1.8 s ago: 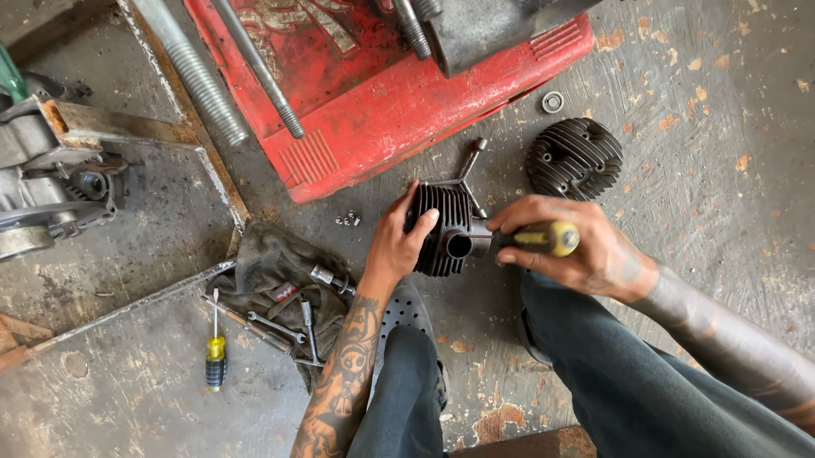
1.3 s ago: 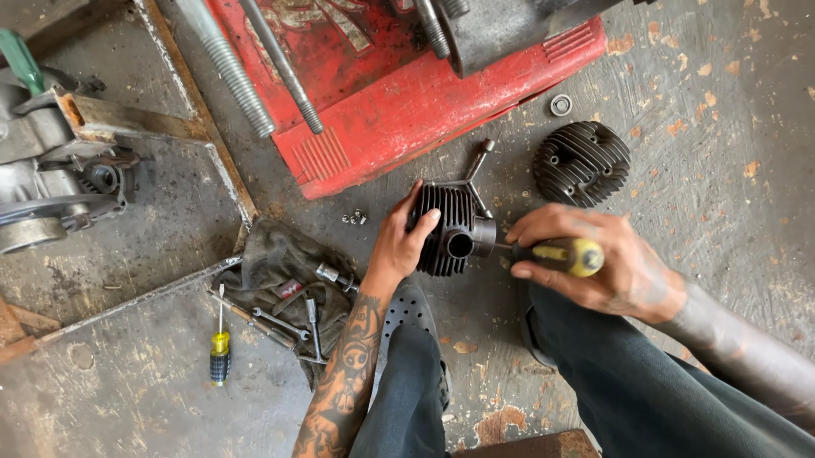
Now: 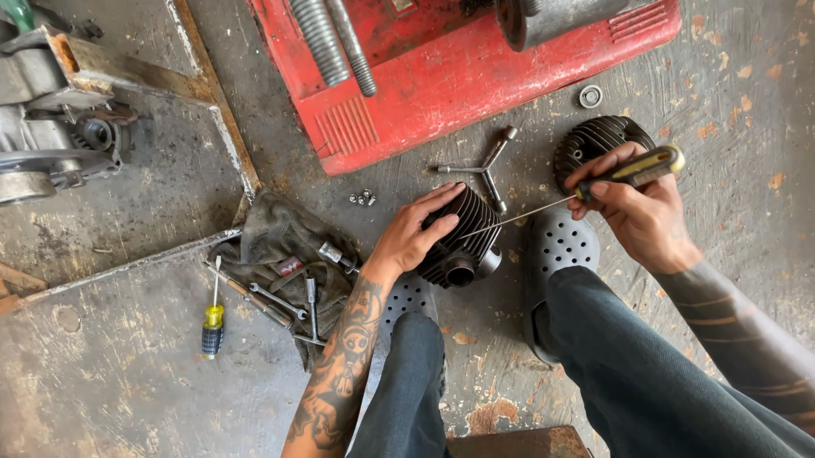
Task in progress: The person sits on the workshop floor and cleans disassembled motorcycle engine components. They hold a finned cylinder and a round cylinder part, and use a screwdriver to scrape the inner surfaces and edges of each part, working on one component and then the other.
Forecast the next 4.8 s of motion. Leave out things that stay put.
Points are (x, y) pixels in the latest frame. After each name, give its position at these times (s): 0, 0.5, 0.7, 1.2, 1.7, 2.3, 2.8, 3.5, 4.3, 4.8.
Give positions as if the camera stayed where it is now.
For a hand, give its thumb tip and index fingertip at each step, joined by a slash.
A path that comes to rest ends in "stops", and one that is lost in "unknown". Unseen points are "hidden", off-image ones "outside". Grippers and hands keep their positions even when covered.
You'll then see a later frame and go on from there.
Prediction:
long screwdriver with black and yellow handle: (582, 192) (580, 193) (577, 182) (570, 170) (573, 168) (594, 154) (551, 172) (546, 169) (555, 165) (562, 166)
right hand: (603, 191)/(605, 169) (600, 197)/(594, 177) (594, 182)/(590, 167) (543, 184)/(540, 177) (543, 181)/(544, 175) (570, 166)/(568, 164) (535, 175)/(536, 184) (525, 179)/(526, 187) (540, 173)/(537, 178) (539, 180)/(536, 180)

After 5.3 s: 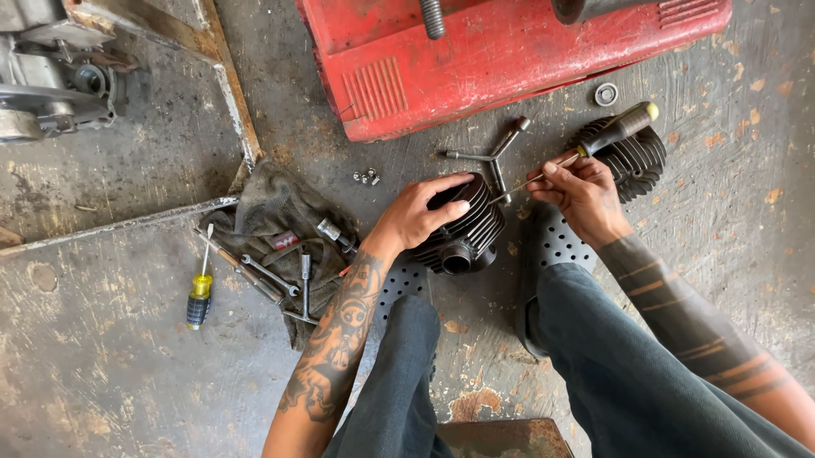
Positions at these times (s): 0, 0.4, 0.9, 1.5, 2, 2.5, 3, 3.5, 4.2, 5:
long screwdriver with black and yellow handle: (576, 155) (576, 157) (584, 153) (575, 155) (565, 153) (556, 154) (562, 146) (583, 145) (573, 186) (554, 172)
right hand: (554, 167)/(549, 166) (553, 170)/(548, 169) (557, 167)/(554, 163) (551, 171)/(547, 167) (541, 170)/(537, 169) (538, 169)/(533, 169) (540, 164)/(536, 163) (559, 160)/(557, 159) (542, 204)/(537, 199) (529, 187)/(522, 191)

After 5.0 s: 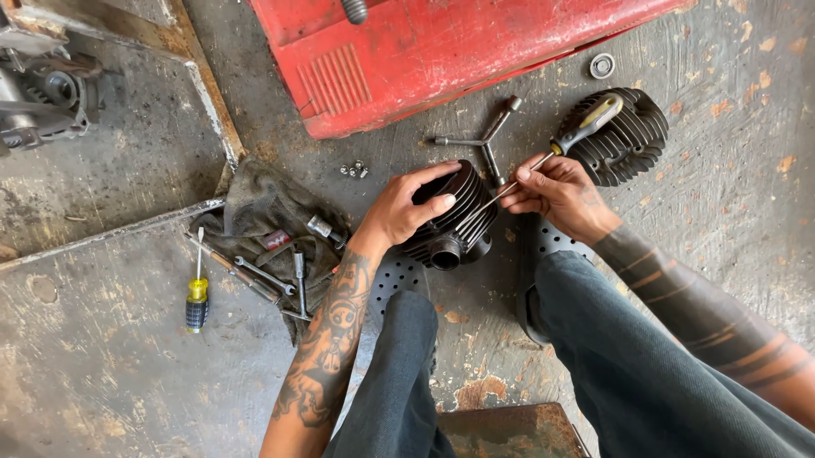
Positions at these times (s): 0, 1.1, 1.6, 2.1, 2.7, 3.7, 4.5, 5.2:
black finned engine cylinder: (452, 214) (451, 214) (451, 213) (453, 210) (486, 209) (522, 218) (482, 215) (478, 218)
long screwdriver with black and yellow handle: (550, 154) (537, 153) (552, 143) (566, 137) (656, 119) (696, 112) (648, 155) (591, 181)
left hand: (451, 202)/(459, 170) (450, 202)/(458, 169) (451, 202)/(458, 169) (452, 200)/(458, 165) (511, 227)/(496, 163) (514, 263)/(552, 198) (462, 258)/(476, 183) (459, 266)/(470, 191)
right hand: (524, 171)/(517, 176) (513, 172)/(504, 177) (525, 159)/(521, 162) (534, 152)/(533, 155) (617, 127)/(611, 133) (660, 115)/(653, 121) (610, 169)/(598, 171) (551, 193)/(544, 191)

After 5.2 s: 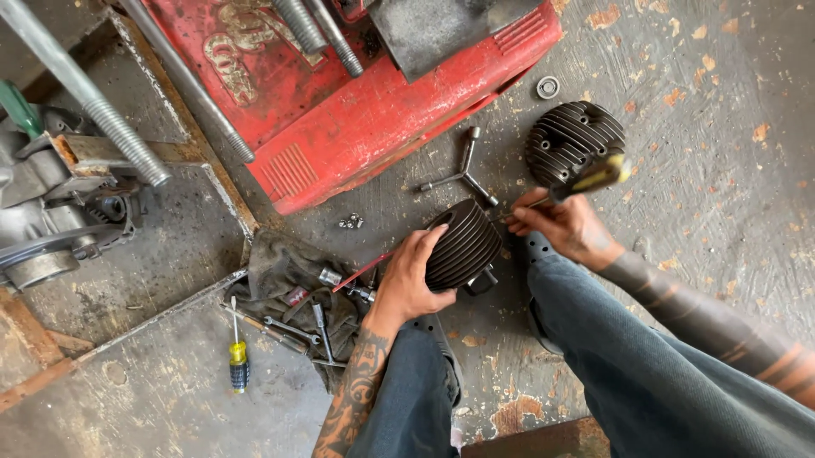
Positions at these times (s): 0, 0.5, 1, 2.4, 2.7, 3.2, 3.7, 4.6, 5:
long screwdriver with black and yellow handle: (554, 195) (505, 229) (520, 219) (515, 233) (504, 242) (578, 219) (556, 241) (536, 276) (542, 277)
right hand: (521, 212)/(516, 211) (500, 238)/(498, 233) (498, 226)/(497, 228) (490, 238)/(486, 237) (496, 250)/(482, 234) (538, 240)/(534, 235) (518, 251)/(513, 251) (513, 279)/(505, 267) (521, 273)/(507, 262)

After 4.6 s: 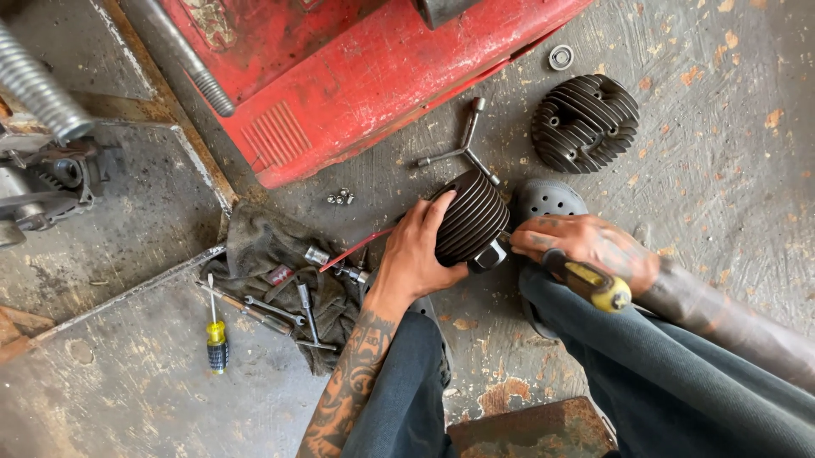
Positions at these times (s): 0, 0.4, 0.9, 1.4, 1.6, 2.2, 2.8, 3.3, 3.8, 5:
black finned engine cylinder: (469, 221) (471, 221) (470, 220) (469, 220) (470, 220) (471, 221) (470, 222) (470, 221) (473, 222) (449, 196)
long screwdriver with black and yellow handle: (550, 258) (554, 259) (582, 225) (588, 228) (578, 240) (559, 248) (557, 254) (551, 257) (623, 222) (641, 110)
left hand: (460, 266)/(452, 191) (462, 267)/(455, 190) (458, 266)/(451, 190) (458, 266)/(453, 190) (457, 266)/(454, 190) (459, 268)/(453, 192) (458, 270)/(451, 192) (460, 269)/(453, 192) (461, 272)/(454, 192) (443, 239)/(425, 170)
right hand: (525, 261)/(516, 247) (532, 255)/(517, 242) (547, 229)/(536, 230) (549, 231)/(542, 238) (560, 249)/(537, 242) (528, 252)/(519, 242) (532, 248)/(518, 236) (531, 237)/(516, 227) (550, 243)/(540, 212) (616, 154)/(646, 74)

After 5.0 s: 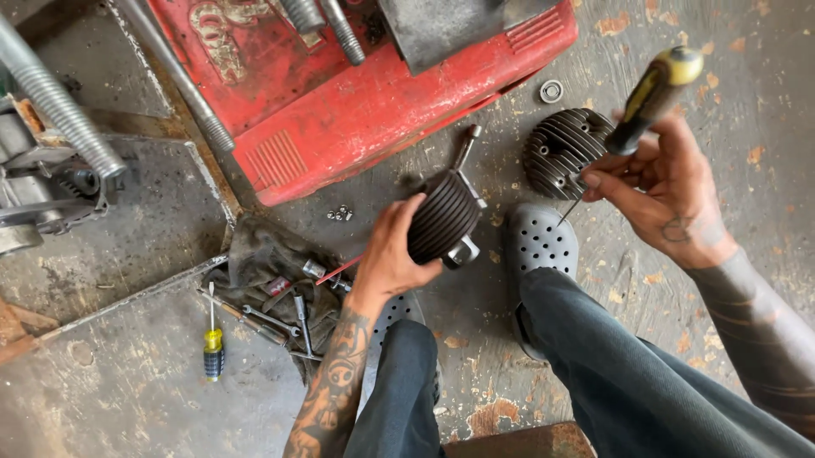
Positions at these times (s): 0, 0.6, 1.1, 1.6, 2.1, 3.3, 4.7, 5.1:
black finned engine cylinder: (443, 219) (405, 203) (405, 207) (411, 199) (414, 196) (409, 201) (424, 199) (411, 202)
long screwdriver with black and yellow handle: (616, 148) (540, 182) (508, 211) (503, 214) (499, 214) (480, 202) (465, 278) (470, 224)
left hand: (437, 259)/(421, 194) (400, 246)/(379, 182) (404, 244)/(381, 184) (412, 233)/(386, 170) (412, 236)/(392, 166) (409, 236)/(385, 173) (434, 243)/(412, 172) (411, 247)/(388, 176)
right hand: (595, 186)/(619, 117) (523, 201)/(532, 166) (496, 224)/(503, 200) (490, 224)/(496, 207) (480, 223)/(485, 206) (471, 220)/(469, 200) (457, 278)/(438, 259) (460, 235)/(450, 219)

